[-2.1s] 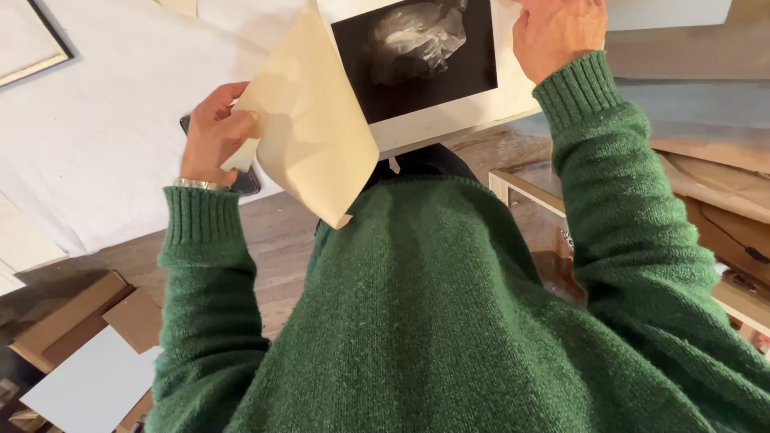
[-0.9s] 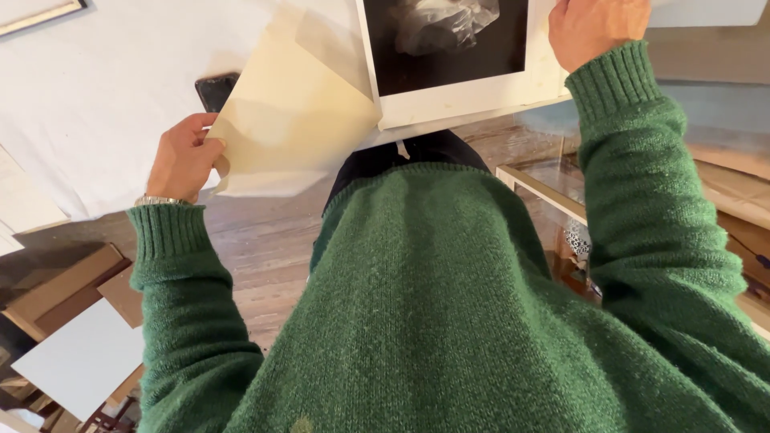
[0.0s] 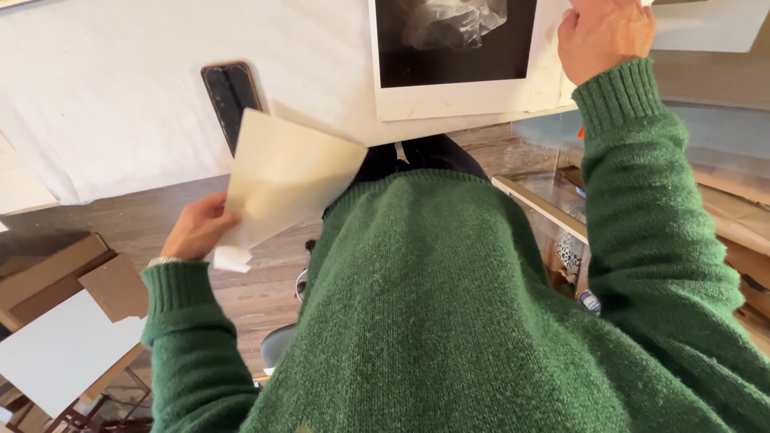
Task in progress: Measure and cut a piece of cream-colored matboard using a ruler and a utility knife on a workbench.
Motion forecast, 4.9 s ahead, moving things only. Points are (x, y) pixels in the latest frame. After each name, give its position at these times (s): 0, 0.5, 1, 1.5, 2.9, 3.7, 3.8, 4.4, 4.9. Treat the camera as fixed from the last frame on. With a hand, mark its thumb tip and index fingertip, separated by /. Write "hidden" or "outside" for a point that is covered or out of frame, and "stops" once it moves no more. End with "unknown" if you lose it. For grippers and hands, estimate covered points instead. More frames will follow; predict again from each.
torn cream paper sheet: (286, 174) (125, 170) (120, 161) hidden (122, 91) stops
left hand: (234, 217)/(237, 201) (139, 209)/(138, 198) (99, 197)/(100, 191) unknown
right hand: (584, 19)/(580, 20) (494, 113)/(494, 109) (446, 200)/(451, 203) (443, 197)/(448, 201) (440, 192)/(444, 193) stops

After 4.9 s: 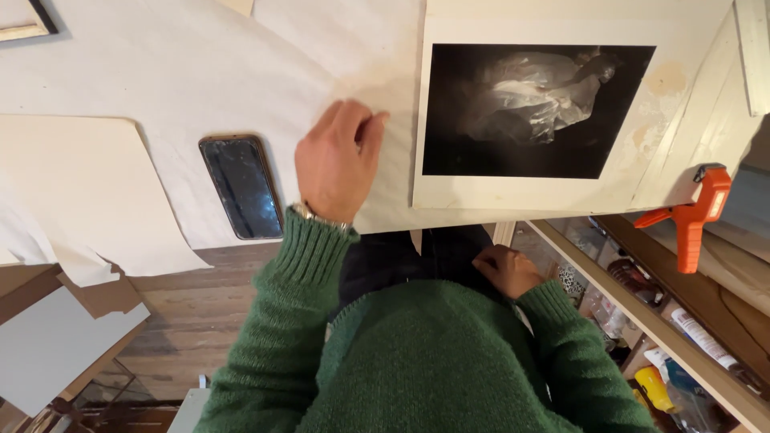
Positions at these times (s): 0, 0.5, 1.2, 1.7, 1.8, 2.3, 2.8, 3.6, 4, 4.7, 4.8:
dark photo print with white border: (533, 108) (533, 108) (533, 108) (529, 96) (533, 92) (531, 87) (530, 88) (486, 92) (501, 103) (540, 112) (542, 111)
left hand: (380, 114)/(363, 126) (411, 227)/(428, 192) (392, 198)/(384, 199) (398, 140)/(398, 141) (397, 137)/(397, 136) (402, 146)/(403, 126) (400, 144)/(404, 125) (341, 139)/(355, 112) (338, 148)/(350, 110) (377, 198)/(378, 151) (380, 202)/(381, 155)
right hand: (477, 265)/(481, 262) (478, 255)/(482, 251) (509, 243)/(510, 238) (646, 159)/(651, 144) (650, 156)/(648, 142) (650, 146)/(651, 126) (649, 145)/(655, 123) (628, 162)/(629, 139) (686, 97)/(707, 83) (689, 74)/(717, 90) (687, 73)/(712, 93)

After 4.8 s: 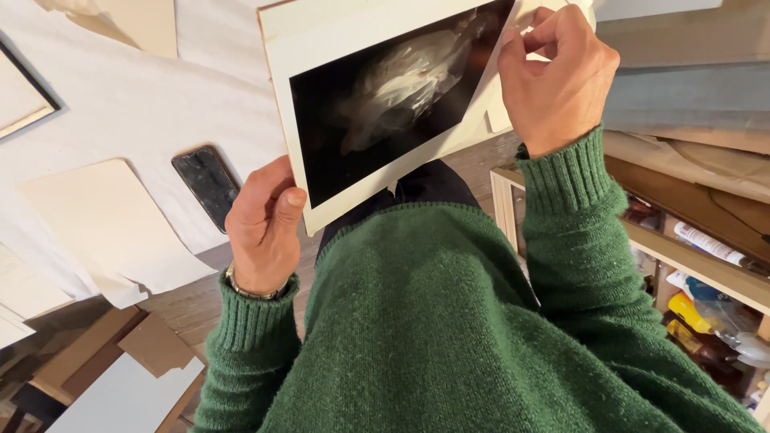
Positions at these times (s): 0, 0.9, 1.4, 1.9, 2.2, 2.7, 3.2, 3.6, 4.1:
dark photo print with white border: (393, 96) (401, 104) (382, 102) (382, 106) (383, 104) (384, 105) (403, 92) (419, 87) (421, 90)
left hand: (299, 193)/(295, 158) (307, 199)/(304, 170) (292, 182)/(292, 154) (285, 180)/(286, 148) (287, 179)/(286, 147) (289, 178)/(289, 145) (327, 152)/(332, 127) (349, 156)/(341, 124) (376, 204)/(357, 165)
right hand: (515, 38)/(536, 48) (515, 35)/(530, 46) (513, 41)/(528, 39) (508, 48)/(524, 39) (505, 46)/(526, 40) (511, 45)/(528, 37) (522, 17)/(514, 33) (549, 42)/(551, 46) (536, 149)/(546, 126)

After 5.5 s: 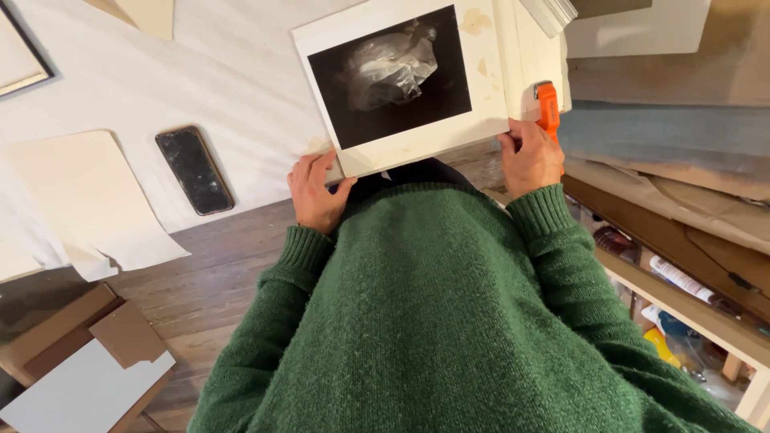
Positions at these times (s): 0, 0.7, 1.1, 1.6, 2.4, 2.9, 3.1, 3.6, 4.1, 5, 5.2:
torn cream paper sheet: (90, 202) (90, 202) (87, 197) (60, 45) (145, 31) (126, 98) (203, 78) outside (3, 144) hidden hidden
dark photo print with white border: (395, 77) (411, 53) stops
cream backing paper sheet: (138, 14) (138, 14) (138, 14) (138, 14) (138, 14) (88, 29) (67, 35) (52, 84) (58, 127) (43, 206) (43, 206)
creased cream paper scraps: hidden hidden hidden hidden outside outside outside outside outside (62, 170) (69, 164)
left hand: (351, 181)/(333, 152) (278, 197)/(264, 181) (113, 262)/(125, 253) outside (71, 80)/(50, 64) (9, 165)/(0, 138) outside (10, 165)/outside (37, 199)/(20, 176) (46, 275)/(33, 272) outside
right hand: (502, 135)/(512, 126) (485, 132)/(493, 128) (378, 103)/(384, 94) (332, 101)/(337, 90) outside unknown

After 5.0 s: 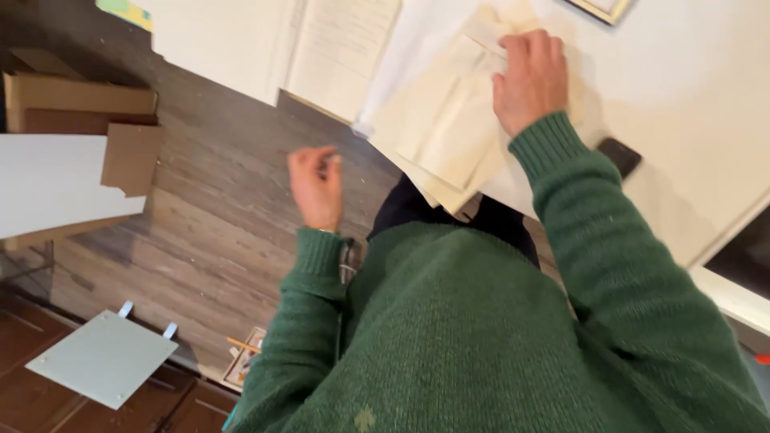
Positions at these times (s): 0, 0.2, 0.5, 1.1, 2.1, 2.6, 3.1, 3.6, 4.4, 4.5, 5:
creased cream paper scraps: (463, 108) (475, 111) (519, 83) stops
rectangular cream matboard sheet: hidden hidden hidden (306, 35) (470, 45) (478, 97) (546, 112) (556, 106) (640, 181) (660, 196) (702, 216)
left hand: (342, 155)/(336, 143) (292, 64)/(271, 45) (306, 26)/(282, 6) (287, 55)/(295, 11) (424, 102)/(420, 101) (383, 31)/(389, 26) (466, 133)/(468, 107) (464, 111)/(465, 88) (576, 140)/(573, 142) (594, 151)/(590, 155) (649, 179)/(645, 178)
right hand: (492, 78)/(499, 51) (493, 84)/(499, 63) (499, 117)/(508, 101) (502, 133)/(509, 124) (486, 142)/(490, 104) (584, 123)/(581, 110) (609, 178)/(628, 153) (609, 191)/(622, 179) (660, 275)/(654, 270) (674, 285)/(668, 280) (711, 293)/(704, 289)

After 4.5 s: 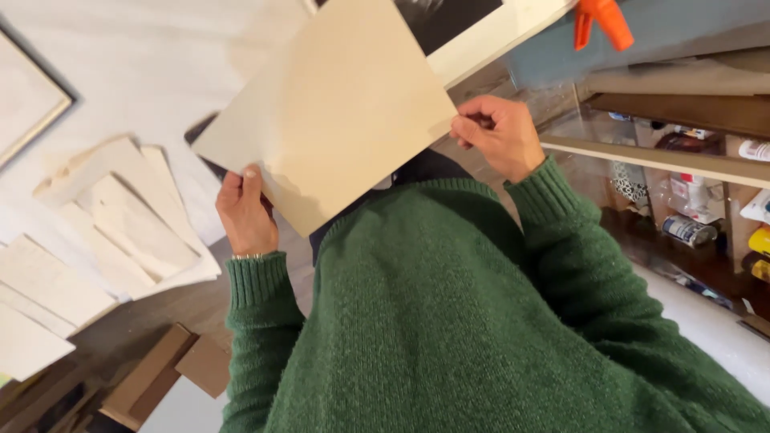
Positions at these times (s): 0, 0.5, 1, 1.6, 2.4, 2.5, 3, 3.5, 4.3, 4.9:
rectangular cream matboard sheet: (331, 111) (384, 61) (397, 19) (403, 0) outside outside outside outside (393, 14) (393, 13)
left hand: (249, 167)/(259, 166) (302, 120)/(307, 118) (312, 73)/(318, 79) (312, 56)/(315, 66) (313, 48)/(315, 58) (314, 49)/(316, 58) (312, 54)/(313, 62) stops
right hand: (457, 121)/(455, 118) (511, 64)/(509, 65) (526, 21)/(520, 27) (529, 11)/(527, 20) (532, 4)/(532, 16) (532, 4)/(533, 15) (533, 1)/(536, 14) (532, 2)/(537, 16) (531, 25)/(540, 35) (542, 32)/(552, 26)

